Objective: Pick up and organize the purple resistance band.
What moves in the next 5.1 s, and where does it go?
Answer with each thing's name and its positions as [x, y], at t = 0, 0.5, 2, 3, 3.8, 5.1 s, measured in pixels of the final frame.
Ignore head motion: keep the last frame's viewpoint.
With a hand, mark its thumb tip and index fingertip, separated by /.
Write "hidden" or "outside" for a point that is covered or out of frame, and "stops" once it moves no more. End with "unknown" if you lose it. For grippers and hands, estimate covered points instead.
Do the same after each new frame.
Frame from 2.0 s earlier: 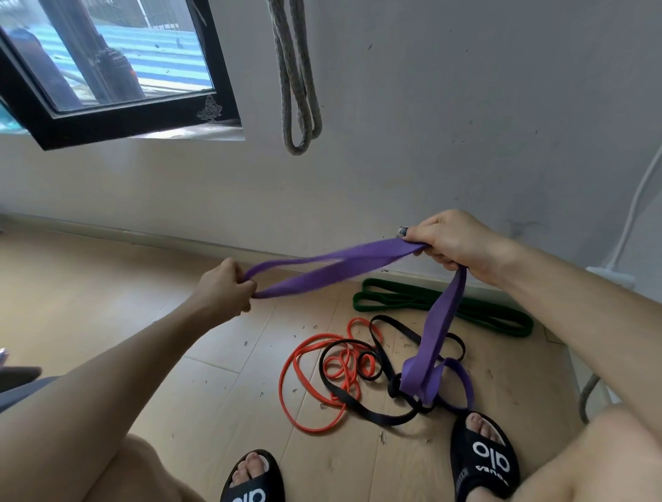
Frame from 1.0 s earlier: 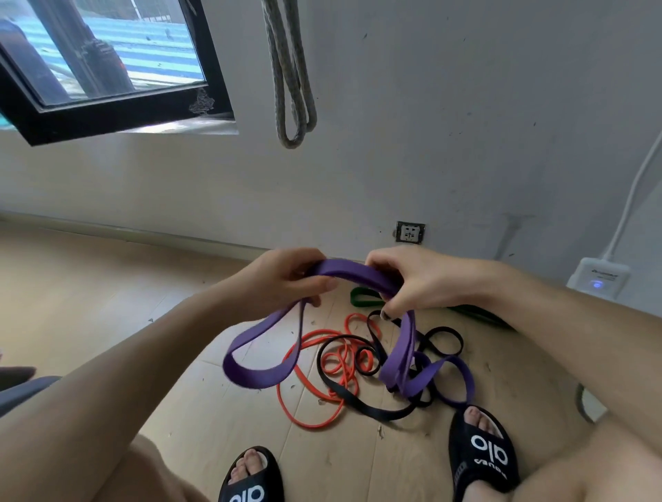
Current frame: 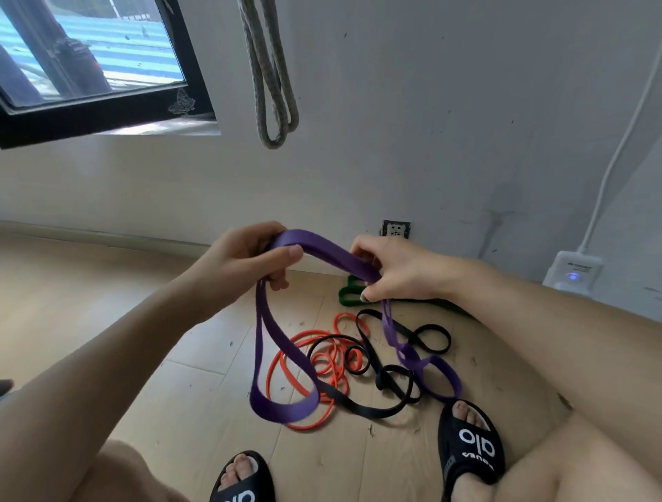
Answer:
purple resistance band: [331, 252] [335, 258] [314, 248] [327, 305] [315, 271] [311, 283]
left hand: [303, 252]/[302, 258] [324, 310]/[322, 286] [321, 314]/[315, 294] [356, 291]/[351, 264] [323, 293]/[319, 284] [319, 308]/[316, 290]
right hand: [358, 297]/[348, 267] [330, 281]/[329, 255] [318, 272]/[300, 234] [302, 232]/[309, 199] [353, 192]/[371, 185] [330, 298]/[309, 266]

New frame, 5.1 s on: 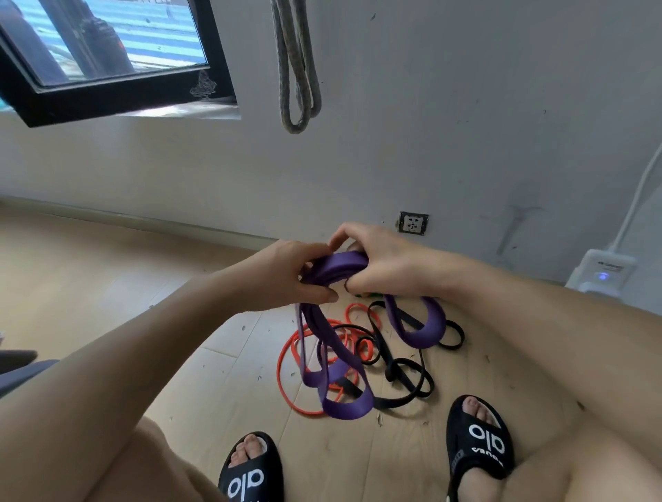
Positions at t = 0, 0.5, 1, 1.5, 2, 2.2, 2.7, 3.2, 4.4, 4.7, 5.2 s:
purple resistance band: [331, 269] [342, 245] [349, 240] [352, 241] [351, 249] [352, 248] [354, 250] [364, 243] [333, 278] [303, 266] [281, 269]
left hand: [338, 295]/[335, 276] [327, 304]/[325, 283] [322, 300]/[326, 285] [318, 304]/[319, 283] [317, 323]/[322, 296] [308, 313]/[319, 299] [314, 313]/[319, 302] [314, 294]/[314, 288] [263, 300]/[262, 298] [250, 285]/[245, 287] [238, 289]/[236, 288]
right hand: [349, 285]/[329, 252] [360, 257]/[353, 218] [369, 247]/[369, 209] [385, 239]/[384, 211] [385, 240]/[384, 213] [384, 239]/[385, 212] [388, 239]/[389, 214] [401, 234]/[405, 217] [400, 290]/[402, 283] [352, 278]/[357, 272] [311, 274]/[315, 270]

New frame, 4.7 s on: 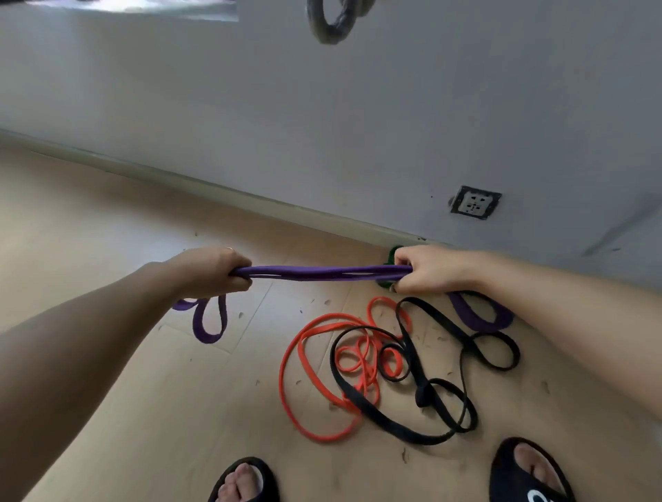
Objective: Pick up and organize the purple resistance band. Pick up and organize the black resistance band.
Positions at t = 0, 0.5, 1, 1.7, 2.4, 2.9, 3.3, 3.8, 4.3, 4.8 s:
purple resistance band: [326, 273] [288, 233] [287, 235] [280, 238] [284, 241] [198, 443] stops
black resistance band: [419, 375] [419, 375] [419, 375] [419, 375] [419, 375] [425, 394] [420, 371] [486, 373] [514, 369] [503, 357]
left hand: [246, 281]/[240, 286] [235, 265]/[232, 264] [245, 285]/[238, 268] [235, 285]/[217, 269] [228, 297]/[226, 260] [343, 330]/[344, 295] [382, 349]/[375, 297] [546, 349]/[557, 317] [620, 385]/[659, 352] [561, 333]/[567, 327]
right hand: [393, 288]/[402, 280] [328, 254]/[333, 249] [333, 265]/[338, 250] [328, 259]/[333, 240] [345, 263]/[342, 240] [366, 326]/[364, 317] [385, 320]/[396, 308] [551, 275]/[550, 246] [634, 267]/[623, 258] [612, 240]/[611, 236]

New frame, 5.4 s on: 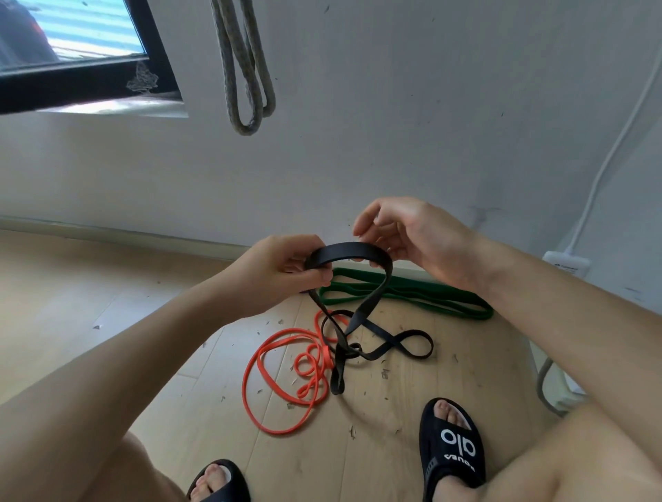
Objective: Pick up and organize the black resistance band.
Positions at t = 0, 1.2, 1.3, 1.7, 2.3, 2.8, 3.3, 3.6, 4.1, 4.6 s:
black resistance band: [362, 311] [329, 299] [311, 305] [301, 322] [316, 321] [314, 314] [295, 311] [304, 308] [316, 287] [323, 317]
left hand: [326, 273]/[329, 273] [357, 267]/[357, 260] [351, 268]/[345, 264] [354, 274]/[342, 278] [358, 285]/[341, 282] [338, 280]/[341, 274] [326, 249]/[328, 282] [339, 255]/[346, 280] [328, 245]/[342, 282] [360, 240]/[356, 277]
right hand: [372, 222]/[353, 238] [348, 210]/[358, 195] [356, 213]/[364, 199] [372, 225]/[350, 209] [330, 210]/[338, 226] [371, 183]/[381, 193] [388, 205]/[394, 211] [357, 206]/[347, 221] [338, 193]/[347, 202] [339, 205]/[335, 245]

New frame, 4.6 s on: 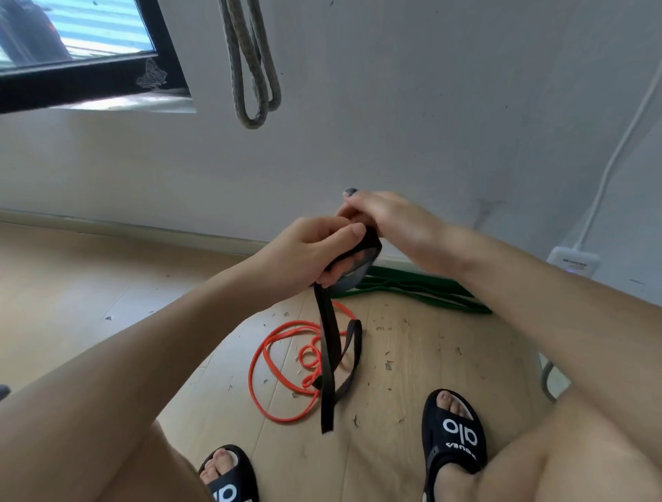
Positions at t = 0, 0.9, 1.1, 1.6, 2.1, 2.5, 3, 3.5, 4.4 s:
black resistance band: [326, 300] [315, 246] [335, 232] [332, 247] [350, 235] [345, 239] [340, 243] [344, 236] [347, 227]
left hand: [361, 227]/[358, 262] [322, 228]/[325, 254] [338, 222]/[345, 247] [325, 246]/[319, 283] [337, 222]/[350, 253] [326, 239]/[333, 272] [321, 237]/[348, 256] [326, 239]/[346, 265] [318, 239]/[335, 259]
right hand: [341, 194]/[338, 233] [386, 174]/[398, 191] [367, 198]/[366, 234] [362, 179]/[373, 189] [325, 198]/[340, 234] [341, 199]/[354, 207] [319, 208]/[327, 213] [327, 203]/[339, 212] [337, 186]/[351, 197]

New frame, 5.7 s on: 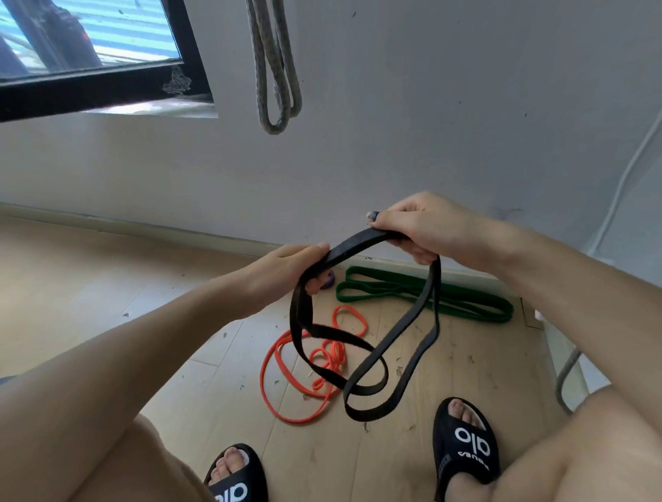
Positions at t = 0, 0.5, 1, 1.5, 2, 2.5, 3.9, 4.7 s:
black resistance band: [367, 238] [373, 233] [364, 249] [362, 250] [371, 259] [381, 241] [389, 223] [406, 212]
left hand: [330, 242]/[327, 282] [338, 245]/[344, 285] [335, 245]/[342, 273] [335, 254]/[345, 262] [340, 253]/[347, 276] [342, 242]/[329, 288] [391, 275]/[389, 251] [341, 259]/[352, 255]
right hand: [364, 214]/[394, 245] [365, 214]/[395, 242] [363, 245]/[391, 261] [367, 244]/[392, 261] [377, 257]/[388, 273] [374, 229]/[392, 251] [371, 208]/[388, 232] [406, 199]/[420, 218]

